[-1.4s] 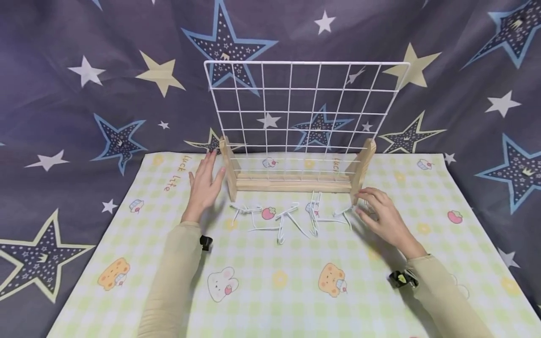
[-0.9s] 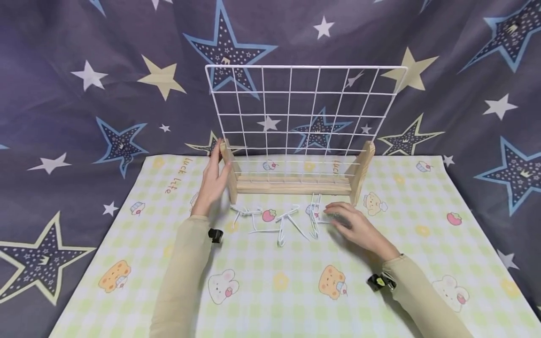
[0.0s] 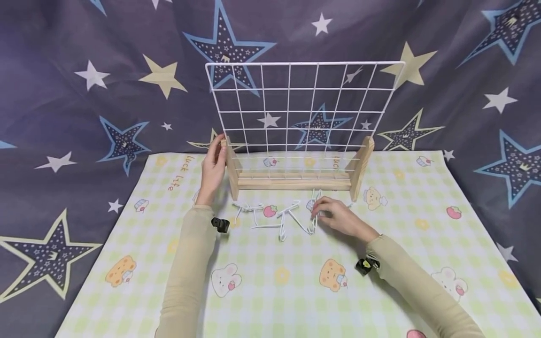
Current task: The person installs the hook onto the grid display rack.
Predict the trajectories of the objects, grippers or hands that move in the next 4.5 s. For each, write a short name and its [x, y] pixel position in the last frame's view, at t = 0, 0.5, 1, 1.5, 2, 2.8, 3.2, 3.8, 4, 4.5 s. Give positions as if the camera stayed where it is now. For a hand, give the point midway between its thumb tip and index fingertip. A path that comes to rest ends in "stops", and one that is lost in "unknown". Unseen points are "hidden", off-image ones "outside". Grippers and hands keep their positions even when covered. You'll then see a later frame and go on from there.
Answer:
long white wire hook: [315, 221] [318, 223] [316, 216] [311, 205] [312, 193] [308, 176] [306, 169] [298, 167] stops
right hand: [307, 217] [308, 214] [310, 205] [311, 199] [311, 189] [308, 175] [304, 168] [297, 167] stops

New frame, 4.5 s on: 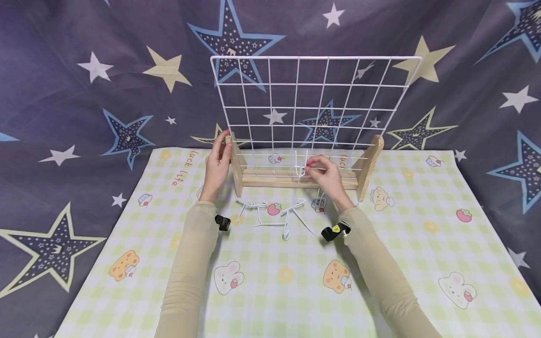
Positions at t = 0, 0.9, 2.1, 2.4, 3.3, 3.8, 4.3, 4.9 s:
right hand: [299, 167] [300, 179] [315, 189] [313, 196] [296, 218] [296, 219] [302, 210] [307, 201]

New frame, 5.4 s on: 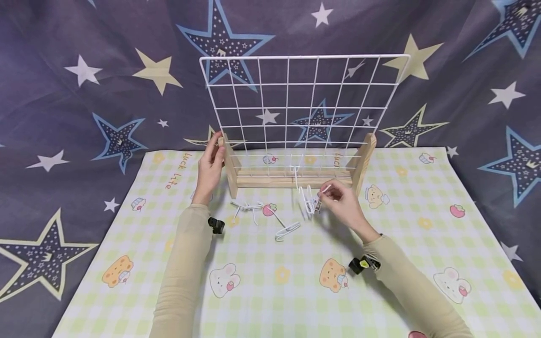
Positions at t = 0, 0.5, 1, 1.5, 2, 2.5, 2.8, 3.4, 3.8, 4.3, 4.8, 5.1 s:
long white wire hook: [309, 201] [316, 194] [327, 181] [340, 164] [356, 149] [372, 132] [379, 122] [379, 117] [378, 121] [373, 125] [370, 125] [369, 124]
right hand: [313, 193] [320, 187] [332, 174] [348, 157] [366, 141] [385, 127] [392, 114] [391, 108] [385, 116] [374, 134] [364, 144] [356, 155]

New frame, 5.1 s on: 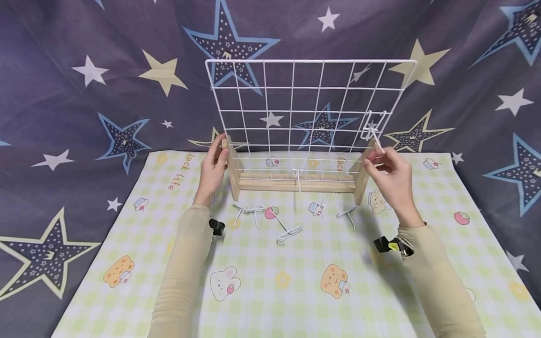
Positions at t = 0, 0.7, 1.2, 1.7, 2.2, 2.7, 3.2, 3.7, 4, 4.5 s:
short white wire hook: [347, 213] [347, 213] [347, 213] [345, 213] [346, 213] [345, 212] [345, 212] [350, 204] [347, 195] [345, 187]
right hand: [360, 159] [345, 184] [341, 196] [340, 206] [342, 210] [342, 209] [344, 205] [346, 199] [346, 193] [344, 187]

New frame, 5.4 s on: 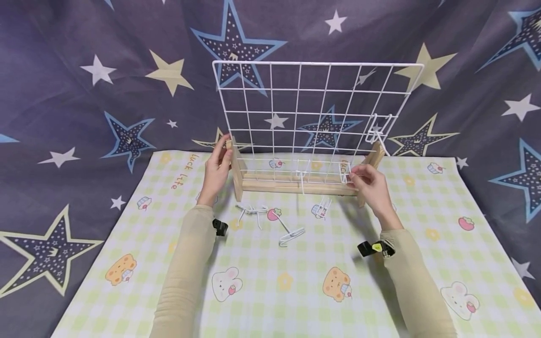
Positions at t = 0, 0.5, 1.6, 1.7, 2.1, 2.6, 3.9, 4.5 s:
short white wire hook: [346, 173] [347, 162] stops
right hand: [343, 173] [345, 161] [340, 170] [340, 173] [335, 186] [328, 199] [320, 207] [320, 207]

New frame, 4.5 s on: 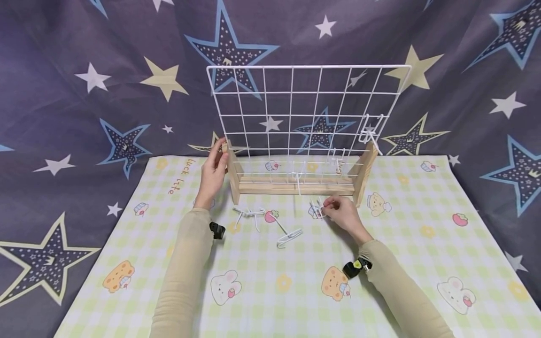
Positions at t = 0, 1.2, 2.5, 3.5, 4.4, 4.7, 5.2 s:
short white wire hook: [318, 209] [325, 191] [327, 154] [331, 118] [330, 109] stops
right hand: [317, 208] [323, 192] [326, 158] [328, 122] [328, 112] [330, 117] [325, 132]

